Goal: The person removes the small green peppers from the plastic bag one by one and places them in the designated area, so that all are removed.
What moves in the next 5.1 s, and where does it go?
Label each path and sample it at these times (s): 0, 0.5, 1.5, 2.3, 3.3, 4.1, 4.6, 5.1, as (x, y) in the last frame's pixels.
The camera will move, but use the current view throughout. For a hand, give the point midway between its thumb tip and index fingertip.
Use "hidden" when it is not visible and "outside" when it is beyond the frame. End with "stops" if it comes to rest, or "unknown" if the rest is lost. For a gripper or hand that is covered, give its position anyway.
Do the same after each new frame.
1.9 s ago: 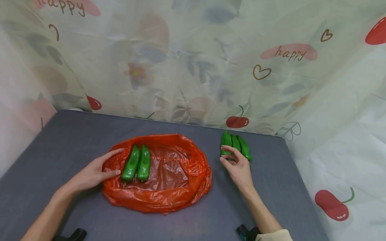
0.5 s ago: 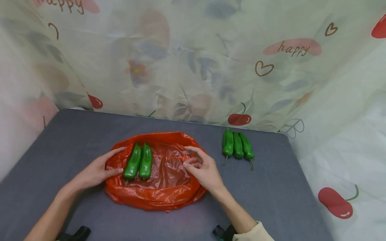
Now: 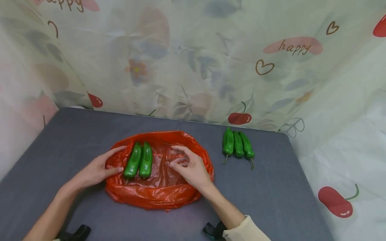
small green pepper: (146, 161) (146, 161) (146, 161) (146, 158) (148, 156) (158, 153) (167, 151) (178, 150)
right hand: (172, 154) (163, 154) (151, 156) (144, 156) (147, 157) (158, 152) (167, 150) (180, 147)

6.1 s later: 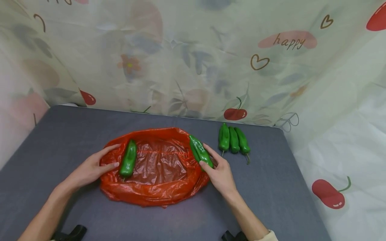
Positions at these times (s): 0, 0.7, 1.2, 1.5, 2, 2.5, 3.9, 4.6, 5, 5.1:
small green pepper: (200, 153) (217, 158) (227, 161) (230, 162) (234, 163) (234, 164) (230, 164) stops
right hand: (201, 152) (217, 158) (227, 160) (231, 161) (234, 163) (236, 163) (236, 162) (229, 156) (221, 154) (217, 153)

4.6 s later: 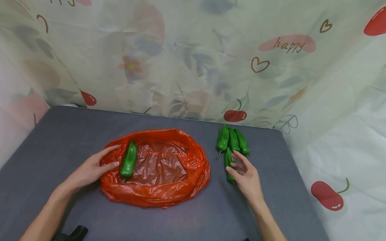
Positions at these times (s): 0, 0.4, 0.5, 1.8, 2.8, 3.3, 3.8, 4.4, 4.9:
right hand: (229, 158) (221, 155) (217, 154) (169, 152) (143, 155) (136, 156) (130, 154) stops

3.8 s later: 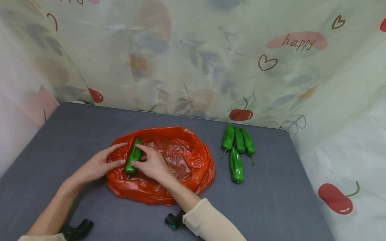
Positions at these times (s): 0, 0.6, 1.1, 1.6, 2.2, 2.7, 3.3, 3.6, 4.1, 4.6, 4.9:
small green pepper: (134, 157) (133, 157) (133, 158) (135, 157) (143, 153) (150, 150) (163, 147) (170, 148) (181, 148) (193, 150) (199, 152)
right hand: (136, 152) (131, 153) (133, 152) (134, 152) (141, 149) (150, 146) (162, 144) (169, 144) (180, 147) (192, 148) (198, 150)

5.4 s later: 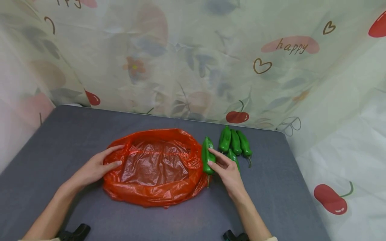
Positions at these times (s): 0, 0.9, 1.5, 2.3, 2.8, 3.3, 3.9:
small green pepper: (209, 156) (230, 162) (243, 166) (251, 169) (249, 169) stops
right hand: (208, 154) (228, 160) (242, 162) (248, 167) stops

